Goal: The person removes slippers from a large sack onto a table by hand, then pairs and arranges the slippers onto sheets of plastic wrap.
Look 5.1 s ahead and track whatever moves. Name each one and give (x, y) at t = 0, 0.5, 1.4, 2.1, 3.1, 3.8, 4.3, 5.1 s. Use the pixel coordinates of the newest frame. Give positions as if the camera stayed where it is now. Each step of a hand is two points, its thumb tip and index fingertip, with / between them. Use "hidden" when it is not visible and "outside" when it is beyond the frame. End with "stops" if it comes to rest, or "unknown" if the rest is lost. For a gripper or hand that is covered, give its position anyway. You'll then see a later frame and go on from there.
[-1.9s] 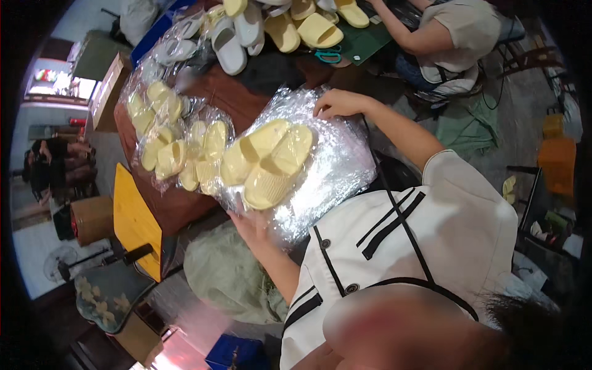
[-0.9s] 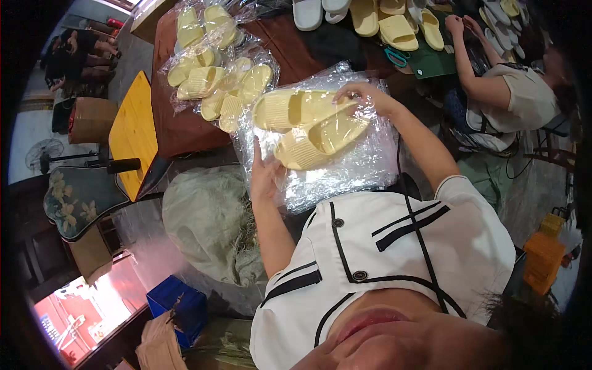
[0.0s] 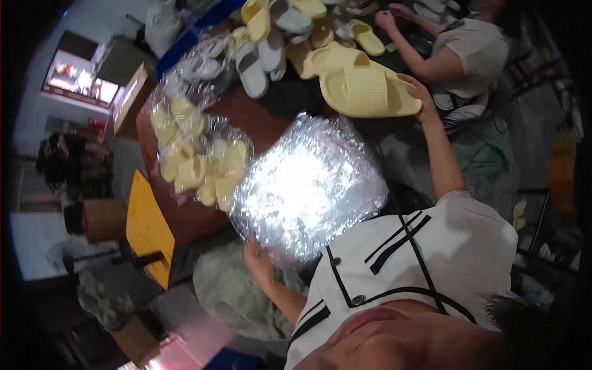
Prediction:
pair of yellow slippers: (363, 83) outside hidden hidden hidden hidden hidden hidden
clear plastic bag: (182, 167) (182, 167) (182, 167) (182, 167) (182, 167) (182, 167) (182, 167) (208, 127)
left hand: (263, 253)/(252, 235) (252, 239)/(232, 227) (260, 214)/(241, 207) (267, 216)/(256, 214) (253, 220)/(256, 219) (266, 217)/(258, 217) (268, 217)/(260, 214) (244, 235)/(217, 226)
right hand: (405, 89)/(395, 77) (298, 4)/outside (327, 195)/(304, 176) (331, 197)/(309, 174) (332, 163)/(299, 149) (464, 336)/(442, 322) (219, 178)/(199, 166) (207, 93)/(205, 95)

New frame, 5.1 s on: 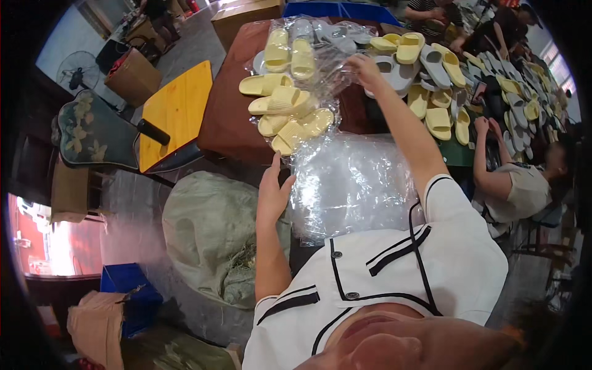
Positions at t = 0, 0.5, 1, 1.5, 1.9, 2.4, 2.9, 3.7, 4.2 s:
pair of yellow slippers: (275, 94) (275, 94) (275, 94) (275, 94) (275, 94) (275, 94) (275, 94) (276, 93) (303, 32)
clear plastic bag: (324, 81) (420, 86) (370, 148) (349, 167) (359, 166) (352, 185) (348, 191) hidden hidden
left hand: (293, 180)/(277, 154) (345, 187)/(342, 154) (312, 176)/(280, 153) (300, 171)/(286, 144) (289, 155)/(269, 137) (332, 211)/(332, 193) (324, 229)/(319, 206) (354, 196)/(352, 177) (348, 196)/(345, 178)
right hand: (347, 60)/(343, 60) (455, 74)/(455, 70) (333, 216)/(328, 197) (390, 144)/(391, 119) (405, 167)/(403, 142) (395, 163)/(387, 143) (327, 174)/(313, 159) (299, 94)/(296, 90) (344, 26)/(341, 18)

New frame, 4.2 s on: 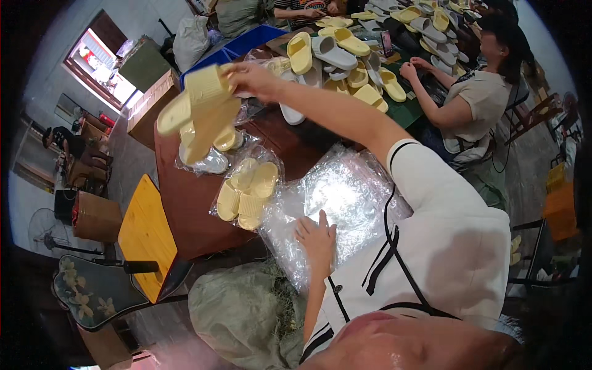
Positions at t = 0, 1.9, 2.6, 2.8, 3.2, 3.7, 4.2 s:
pair of grey slippers: hidden (247, 77) (344, 193) (346, 190) (354, 183) (370, 141) (336, 207)
clear plastic bag: hidden (242, 79) (351, 189) (350, 186) (355, 180) (366, 140) (339, 205)
left hand: (333, 226)/(321, 212) (328, 215)/(314, 201) (307, 222)/(300, 215) (320, 221)/(309, 210) (318, 222)/(304, 216) (370, 228)/(361, 210) (321, 275)/(321, 259)
right hand: (230, 77)/(223, 71) (241, 30)/(228, 36) (408, 174)/(398, 171) (401, 172)/(392, 144) (386, 133)/(388, 145) (406, 95)/(394, 107) (385, 170)/(378, 185)

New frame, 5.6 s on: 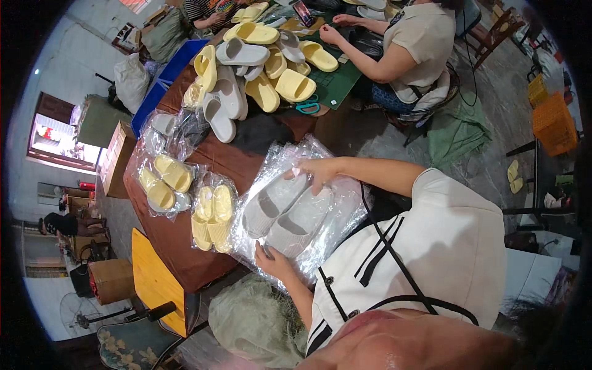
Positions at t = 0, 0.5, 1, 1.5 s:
pair of grey slippers: (289, 210) (283, 212) (302, 190) (321, 169)
left hand: (270, 250)/(257, 243) (260, 256)/(249, 248) (257, 275)/(244, 265) (287, 224)/(270, 215)
right hand: (318, 195)/(288, 180) (313, 188)/(293, 177) (333, 167)/(316, 156) (355, 141)/(341, 130)

